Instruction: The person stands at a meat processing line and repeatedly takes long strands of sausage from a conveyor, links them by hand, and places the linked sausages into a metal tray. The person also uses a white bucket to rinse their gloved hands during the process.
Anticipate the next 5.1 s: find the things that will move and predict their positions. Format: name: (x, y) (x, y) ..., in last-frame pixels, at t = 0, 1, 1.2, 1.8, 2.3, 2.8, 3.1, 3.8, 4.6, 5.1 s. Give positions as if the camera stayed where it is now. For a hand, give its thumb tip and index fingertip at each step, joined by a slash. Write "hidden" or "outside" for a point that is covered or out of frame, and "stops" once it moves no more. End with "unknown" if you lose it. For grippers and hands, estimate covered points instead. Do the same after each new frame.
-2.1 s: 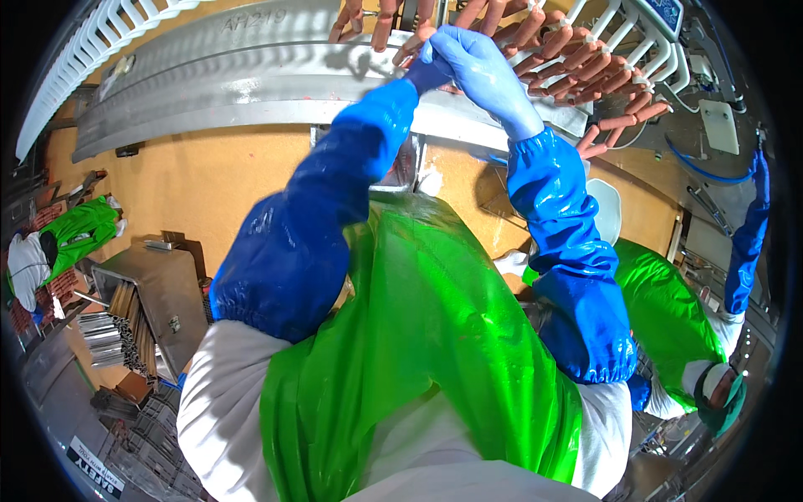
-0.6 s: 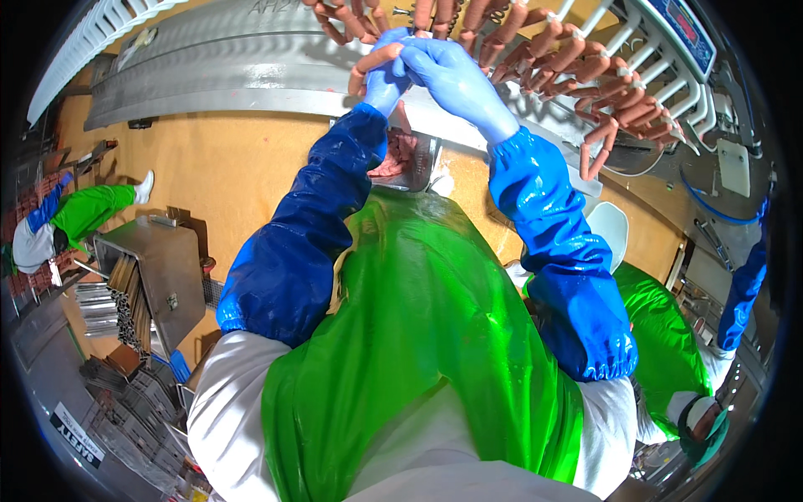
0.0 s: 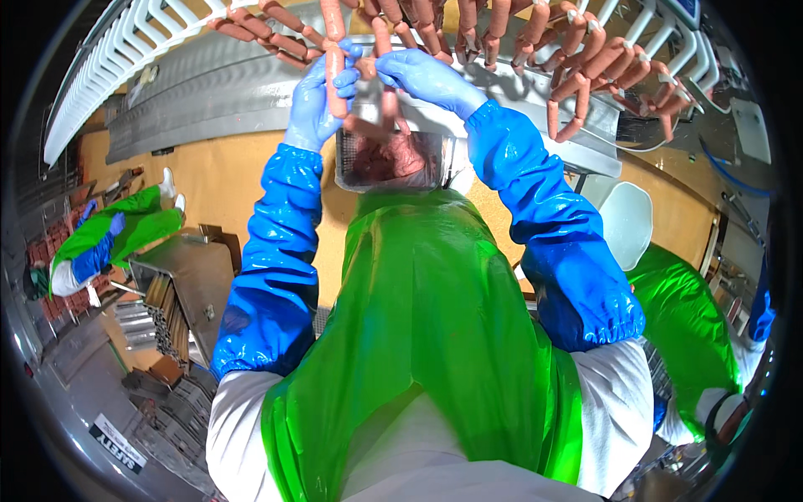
long strand of linked sausages (first): (470, 35) (401, 25) (396, 27) (446, 21) (327, 17) (291, 24) (259, 27) (273, 19) (339, 15) (432, 13)
left hand: (331, 55)/(358, 52) (297, 45)/(318, 36) (285, 49)/(293, 41) (286, 145)/(284, 133) (294, 103)/(302, 100) (338, 111)/(344, 104) (243, 79)/(231, 60) (185, 69)/(205, 61) (169, 73)/(182, 62) (237, 66)/(236, 61)
right hand: (380, 64)/(387, 77) (301, 41)/(302, 49) (320, 55)/(316, 70) (351, 82)/(357, 79) (295, 95)/(289, 96) (296, 76)/(290, 89) (293, 60)/(289, 83) (183, 73)/(194, 73) (162, 86)/(177, 75) (662, 85)/(682, 100)

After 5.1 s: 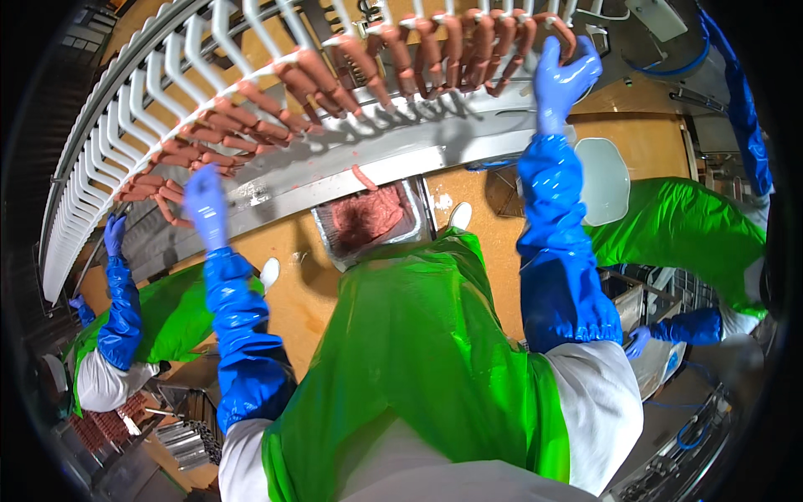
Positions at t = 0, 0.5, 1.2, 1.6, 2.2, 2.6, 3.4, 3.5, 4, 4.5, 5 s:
long strand of linked sausages (first): (345, 82) (370, 74) (353, 73) (351, 76) (345, 79) (338, 85) (258, 110) (262, 110) (259, 112) (234, 132) (205, 157)
left hand: (212, 174)/(210, 170) (541, 55)/(528, 54) (508, 78)/(508, 88) (528, 73)/(524, 78) (510, 60)/(483, 45) (505, 59)/(521, 67) (447, 73)/(448, 78) (439, 74)/(437, 79) (402, 57)/(396, 69) (371, 77)/(356, 66) (365, 116)/(370, 120)
right hand: (542, 37)/(564, 37) (586, 87)/(584, 90) (560, 76)/(560, 86) (525, 98)/(527, 83) (545, 63)/(540, 70) (529, 60)/(521, 50) (448, 71)/(438, 67) (440, 71)/(427, 68) (401, 74)/(392, 62) (379, 66)/(373, 70) (363, 97)/(372, 101)

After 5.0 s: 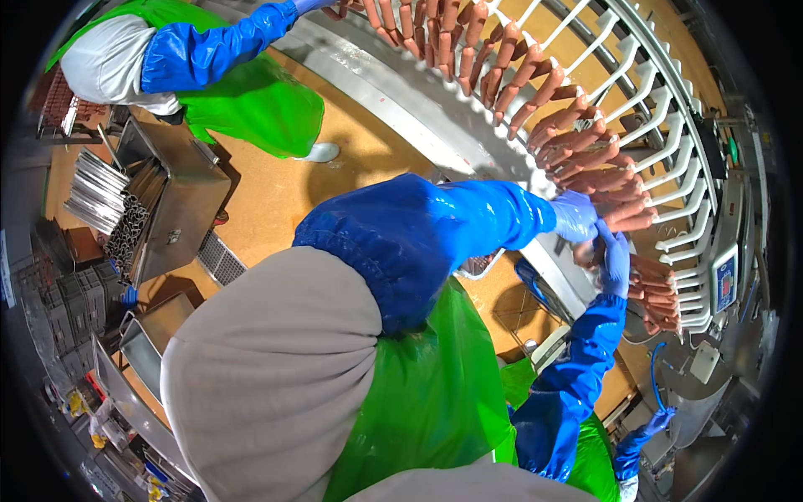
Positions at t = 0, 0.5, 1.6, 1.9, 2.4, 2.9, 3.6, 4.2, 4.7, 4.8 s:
long strand of linked sausages (first): (502, 75) (510, 75) (486, 52) (413, 6) stops
long strand of linked sausages (second): (652, 289) (652, 289) (652, 289) (652, 289) (650, 254) (649, 242) (655, 239) (659, 246) stops
left hand: (591, 230)/(583, 227) (478, 199)/(469, 202) (592, 211)/(602, 201) (627, 247)/(635, 225) (591, 232)/(591, 242) (647, 200)/(641, 216) (648, 177)/(647, 189) (623, 149)/(608, 158) (607, 227)/(614, 202) (613, 197)/(609, 184)
right hand: (602, 218)/(598, 223) (588, 201)/(585, 206) (610, 211)/(607, 203) (534, 271)/(530, 269) (645, 223)/(627, 202) (565, 223)/(582, 217) (565, 239)/(566, 229) (629, 198)/(624, 179) (586, 180)/(590, 174) (584, 194)/(591, 192)

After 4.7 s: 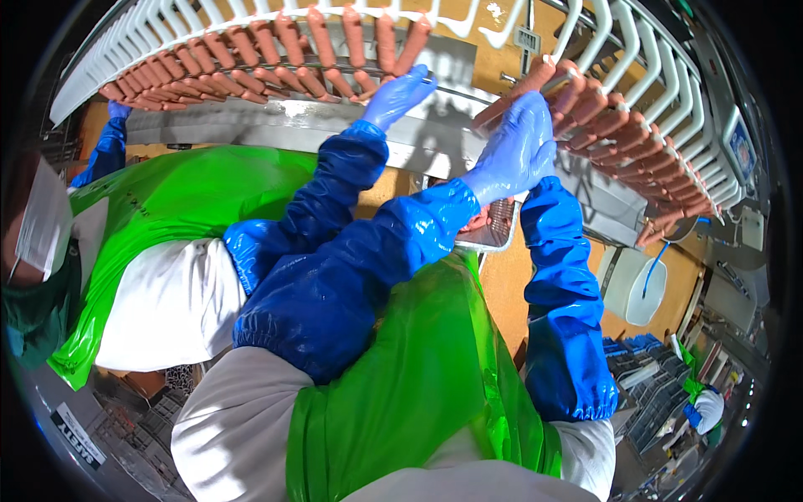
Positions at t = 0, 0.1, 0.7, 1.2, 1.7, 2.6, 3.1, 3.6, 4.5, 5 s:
long strand of linked sausages (second): (615, 138) (622, 137) (640, 155) (638, 151) (633, 141) (690, 204) (642, 153) (611, 130) (626, 159) (620, 161)
left hand: (555, 145)/(548, 114) (549, 107)/(540, 95) (544, 138)/(549, 135) (554, 62)/(567, 72) (446, 142)/(458, 144) (620, 94)/(614, 111) (611, 87)/(606, 104) (537, 172)/(538, 188) (568, 171)/(574, 150) (542, 168)/(542, 171)
right hand: (514, 107)/(516, 98) (522, 121)/(529, 114) (544, 124)/(542, 126) (552, 99)/(546, 91) (464, 124)/(478, 122) (611, 160)/(596, 152) (581, 141)/(576, 143) (552, 187)/(538, 181) (555, 181)/(546, 192) (554, 169)/(549, 178)

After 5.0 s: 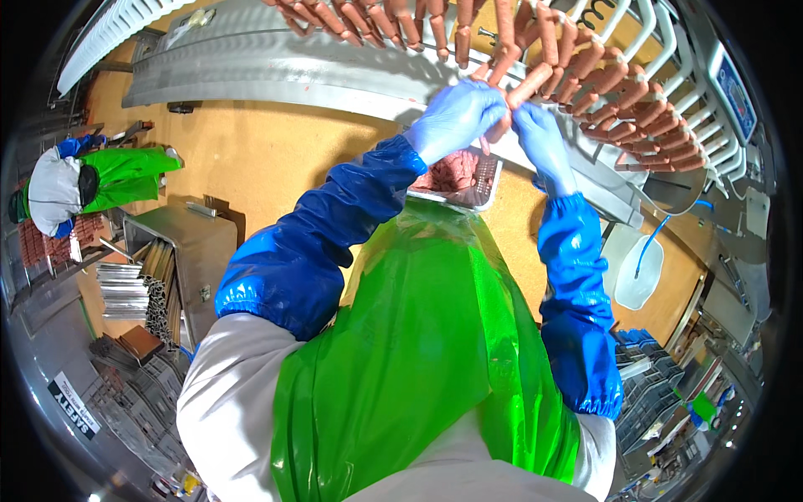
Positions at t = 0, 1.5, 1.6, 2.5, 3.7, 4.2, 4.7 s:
long strand of linked sausages (second): (546, 60) (528, 55) (528, 55) (556, 64) (515, 52) (503, 48) (471, 24)
left hand: (496, 106)/(500, 112) (532, 134)/(526, 129) (528, 126)/(525, 120) (537, 137)/(535, 148) (429, 94)/(436, 91) (432, 79)/(429, 79) (422, 85)/(417, 80)
right hand: (514, 111)/(510, 122) (590, 135)/(574, 132) (584, 136)/(567, 133) (552, 118)/(542, 119) (436, 83)/(440, 82) (459, 80)/(438, 75) (429, 70)/(425, 64)

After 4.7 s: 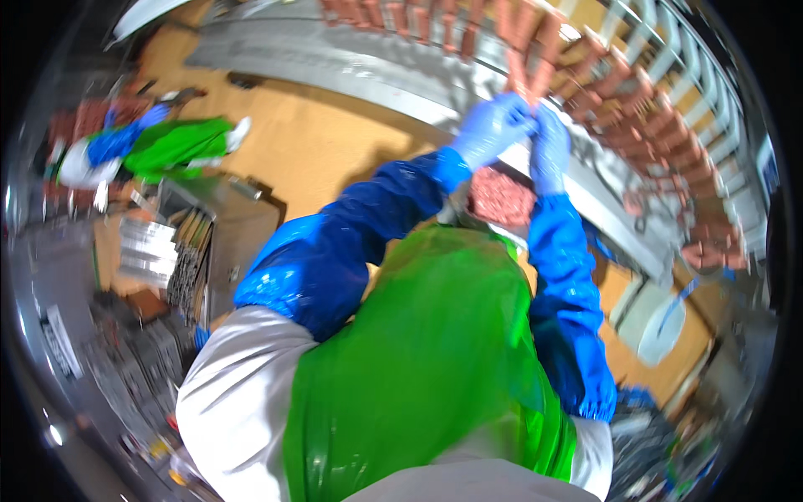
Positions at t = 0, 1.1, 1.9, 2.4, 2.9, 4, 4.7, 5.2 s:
long strand of linked sausages (second): (577, 78) (607, 109) (609, 120) (559, 116) (548, 112) (538, 75) (496, 33) (480, 27)
short bunch of sausage links: hidden (667, 200) (750, 159) hidden hidden hidden hidden hidden
left hand: (532, 123)/(526, 117) (600, 212)/(596, 206) (621, 174)/(616, 160) (589, 151)/(576, 142) (576, 162)/(573, 162) (559, 143)/(559, 147) (528, 97)/(553, 123) (491, 86)/(514, 106)
right hand: (533, 109)/(528, 102) (748, 203)/(742, 170) unknown

